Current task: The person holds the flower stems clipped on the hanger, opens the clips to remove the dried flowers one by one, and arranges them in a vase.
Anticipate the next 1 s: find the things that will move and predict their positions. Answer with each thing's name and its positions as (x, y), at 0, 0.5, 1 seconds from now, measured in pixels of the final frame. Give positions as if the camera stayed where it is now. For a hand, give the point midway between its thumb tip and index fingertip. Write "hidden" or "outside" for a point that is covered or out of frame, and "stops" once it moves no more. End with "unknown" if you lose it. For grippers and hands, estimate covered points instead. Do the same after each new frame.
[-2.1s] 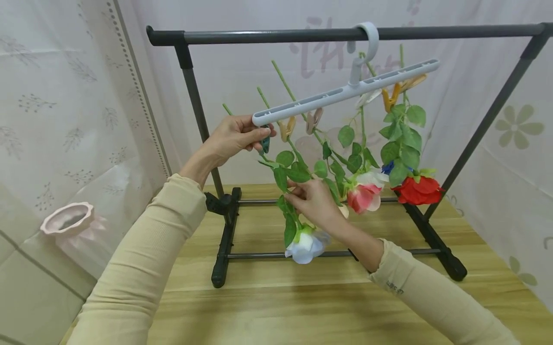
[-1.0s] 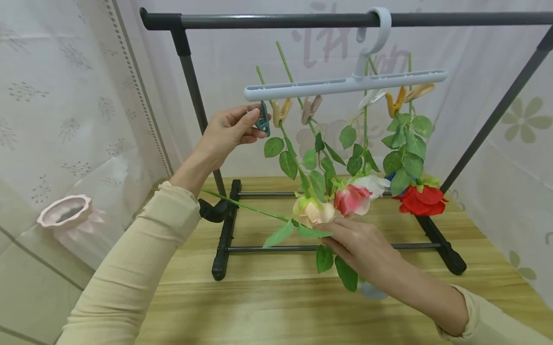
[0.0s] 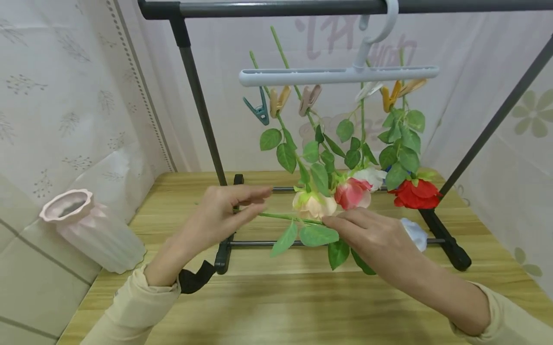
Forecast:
pale blue rose: (328, 225) (321, 230) (296, 216)
left hand: (261, 198) (259, 224) (219, 218)
right hand: (326, 227) (319, 233) (352, 171)

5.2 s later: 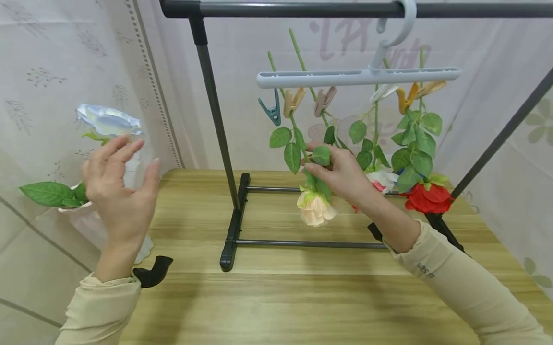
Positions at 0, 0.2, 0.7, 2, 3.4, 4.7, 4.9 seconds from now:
peach rose: (308, 162) (307, 163) (302, 160) (305, 160) (314, 196) (319, 229) (313, 234)
pale blue-gray clip hanger: (365, 77) (365, 77) (365, 77) (393, 79) (386, 78) (366, 77) (366, 77)
pale orange clothespin: (292, 102) (292, 102) (290, 99) (304, 100) stops
left hand: (140, 150) (209, 140) (284, 102) (298, 95) (294, 90) (280, 197) (269, 209)
right hand: (299, 156) (299, 156) (292, 154) (294, 154) (303, 187) (318, 234) (316, 239)

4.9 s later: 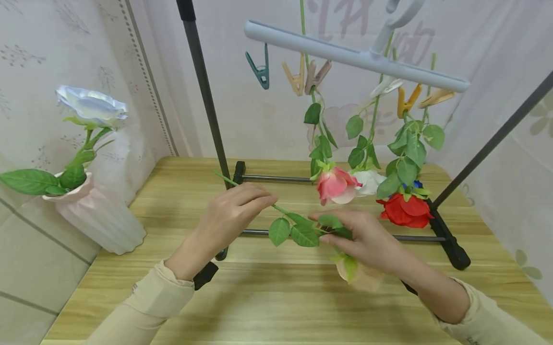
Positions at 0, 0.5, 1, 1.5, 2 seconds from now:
peach rose: (308, 226) (276, 230) (266, 226) (235, 189) (165, 149)
left hand: (263, 201) (228, 209) (216, 214) (193, 201) (154, 185)
right hand: (311, 231) (303, 242) (318, 235) (359, 192) (351, 142)

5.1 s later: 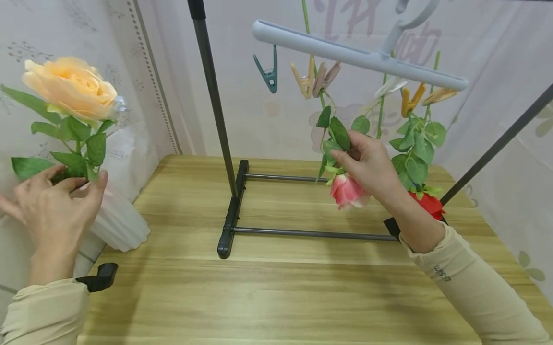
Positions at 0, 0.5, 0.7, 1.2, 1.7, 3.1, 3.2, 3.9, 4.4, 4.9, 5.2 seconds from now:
peach rose: (77, 134) (102, 133) (99, 132) (87, 147) (85, 142) stops
pink rose: (336, 147) (337, 146) (337, 147) (337, 146) (335, 147) (327, 146) (324, 145) (328, 143) (330, 145) (331, 155) (332, 163)
pale blue-gray clip hanger: (372, 60) (372, 60) (372, 60) (372, 60) (372, 60) (372, 60) (372, 60) (393, 66) (389, 66) (385, 64) (390, 64)
left hand: (78, 180) (79, 153) (72, 153) (73, 170) (75, 152) (320, 75) (321, 72) stops
right hand: (326, 150) (327, 150) (328, 150) (327, 150) (326, 147) (314, 149) (312, 149) (316, 150) (319, 150) (320, 157) (324, 167)

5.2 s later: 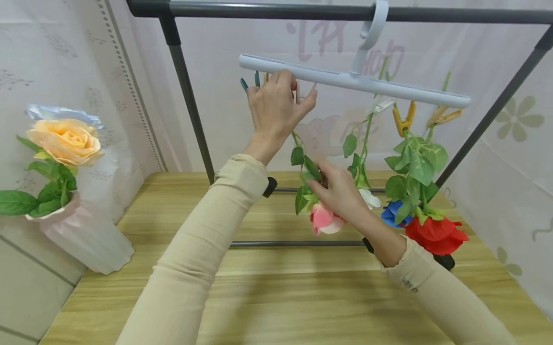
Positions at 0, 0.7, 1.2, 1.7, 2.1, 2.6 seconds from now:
pink rose: (309, 174) (321, 187) (317, 191) (312, 200) (312, 201) (313, 172)
pale blue-gray clip hanger: (355, 81) (332, 73) stops
left hand: (297, 89) (289, 85) (290, 151) (281, 197) (278, 202) (268, 194)
right hand: (302, 178) (315, 195) (318, 197) (320, 204) (324, 199) (358, 147)

